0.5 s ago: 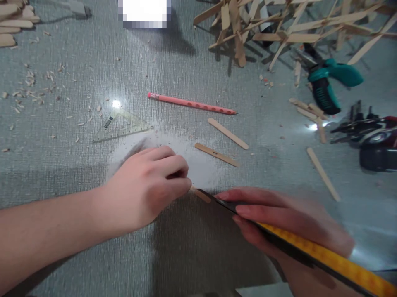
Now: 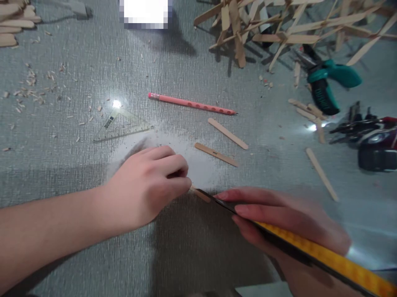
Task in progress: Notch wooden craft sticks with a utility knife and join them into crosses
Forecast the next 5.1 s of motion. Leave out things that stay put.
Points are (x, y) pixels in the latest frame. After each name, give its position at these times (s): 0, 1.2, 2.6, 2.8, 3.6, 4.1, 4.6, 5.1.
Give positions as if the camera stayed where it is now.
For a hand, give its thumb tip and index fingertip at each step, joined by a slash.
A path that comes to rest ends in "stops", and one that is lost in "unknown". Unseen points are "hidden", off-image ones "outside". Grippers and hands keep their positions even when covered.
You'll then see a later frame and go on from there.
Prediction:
yellow and black utility knife: (301, 246) (280, 270) (386, 217) (396, 262) (275, 283) (267, 288) (313, 280) (317, 291)
light notched craft stick: (197, 192) (195, 184) (200, 182) (199, 180) (196, 177) stops
left hand: (182, 182)/(181, 191) (175, 180)/(179, 192) (185, 179)/(178, 180) (181, 178)/(176, 180) (182, 184)/(173, 188) stops
right hand: (237, 209)/(232, 214) (235, 224)/(228, 221) (349, 190)/(316, 187) (278, 203)/(296, 196) (212, 208)/(213, 218) (213, 211)/(203, 216) (224, 205)/(229, 212) (217, 205)/(228, 206)

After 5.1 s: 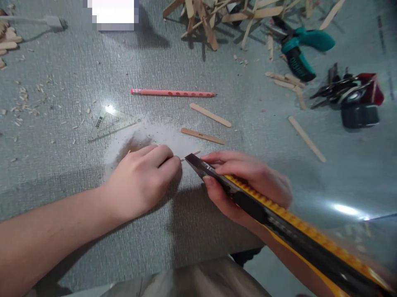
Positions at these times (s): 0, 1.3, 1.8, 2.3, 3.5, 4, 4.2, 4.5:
yellow and black utility knife: (282, 227) (251, 231) (223, 244) (290, 208) (323, 183) (376, 159) outside (273, 98)
light notched craft stick: (185, 158) (188, 158) (188, 155) (188, 165) (194, 166) (194, 165) (196, 163) (198, 161)
left hand: (169, 166)/(170, 172) (171, 163)/(170, 171) (172, 164)/(172, 170) (176, 168)/(174, 173) (177, 171)/(183, 172) (176, 169)/(180, 170) (177, 172)/(176, 173) (182, 174)/(174, 177)
right hand: (205, 180)/(210, 176) (202, 183)/(199, 186) (197, 189)/(189, 194) (220, 178)/(227, 177) (227, 171)/(235, 169) (257, 150)/(260, 150) (272, 134)/(278, 122) (258, 128)/(266, 118)

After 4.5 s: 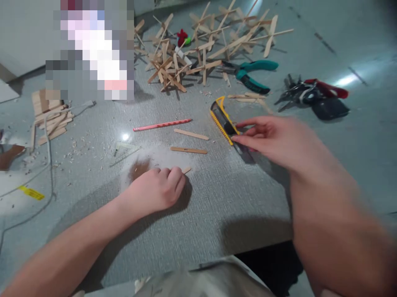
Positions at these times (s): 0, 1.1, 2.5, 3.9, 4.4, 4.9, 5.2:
light notched craft stick: (187, 170) (172, 168) (183, 172) (174, 168) (172, 169) (175, 165) (200, 134)
left hand: (175, 180)/(172, 185) (157, 156)/(158, 158) (174, 176)/(175, 176) (167, 174)/(162, 158) (174, 174)/(168, 167) (168, 163)/(163, 156) (204, 230)/(200, 186)
right hand: (230, 139)/(235, 131) (183, 163)/(182, 168) (194, 176)/(192, 181) (196, 174)/(193, 179) (191, 179)/(186, 184) (193, 173)/(188, 175) (217, 148)/(215, 145)

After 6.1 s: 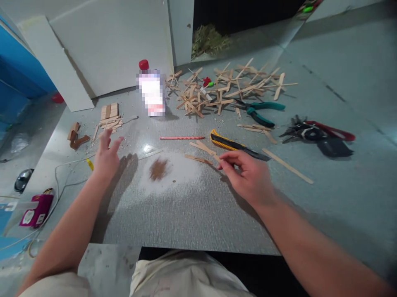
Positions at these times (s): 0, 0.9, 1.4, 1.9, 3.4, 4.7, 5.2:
light notched craft stick: (208, 151) (187, 165) (175, 172) (185, 169) (184, 171) (190, 173) (186, 170)
left hand: (118, 147)/(121, 145) (124, 159)/(124, 164) (172, 181)/(173, 166) (183, 174)/(184, 169) (183, 174)/(185, 170) (184, 177)/(188, 175) (185, 173)/(185, 173)

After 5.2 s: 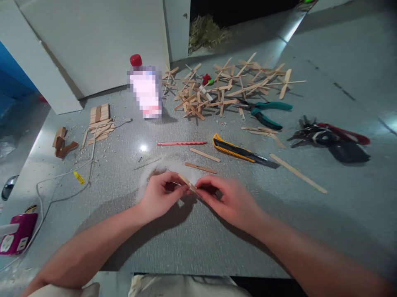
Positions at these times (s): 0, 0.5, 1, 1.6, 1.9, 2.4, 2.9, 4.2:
light notched craft stick: (189, 183) (204, 165) (215, 164) (214, 169) (214, 169) (211, 174) stops
darker slotted craft stick: (200, 167) (200, 167) (205, 175) (206, 173) (204, 174) (203, 181) (199, 178) (201, 175)
left hand: (187, 188)/(187, 187) (184, 174)/(184, 170) (192, 167)/(193, 170) (196, 170)/(198, 168) (197, 169)/(197, 167) (198, 170)/(199, 165) (200, 171)/(199, 160) (206, 176)/(202, 163)
right hand: (195, 192)/(194, 193) (229, 167)/(217, 169) (235, 159)/(226, 160) (241, 170)/(224, 170) (242, 176)/(221, 175) (226, 174)/(216, 174) (222, 174)/(212, 174) (223, 176)/(211, 174)

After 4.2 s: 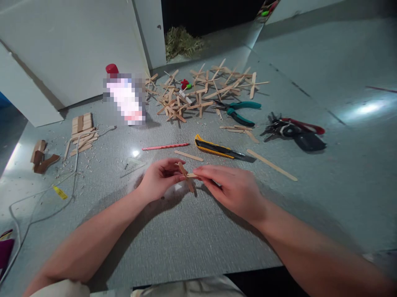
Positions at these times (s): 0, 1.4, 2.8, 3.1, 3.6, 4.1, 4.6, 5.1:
light notched craft stick: (192, 176) (184, 166) (133, 146) (131, 148) (131, 148) (127, 150) stops
darker slotted craft stick: (186, 177) (173, 165) (126, 147) (125, 150) stops
left hand: (189, 179)/(185, 165) (174, 167)/(172, 161) (126, 147)/(129, 147) (125, 149)/(128, 148) (121, 144)/(125, 146) (126, 152)/(129, 157) (123, 236)/(122, 238) (115, 182)/(112, 175)
right hand: (204, 177)/(192, 176) (201, 176)/(193, 172) (198, 183)/(191, 178) (197, 185)/(191, 179) (200, 184)/(191, 178) (217, 181)/(215, 190) (210, 185)/(205, 192) (209, 188)/(207, 197)

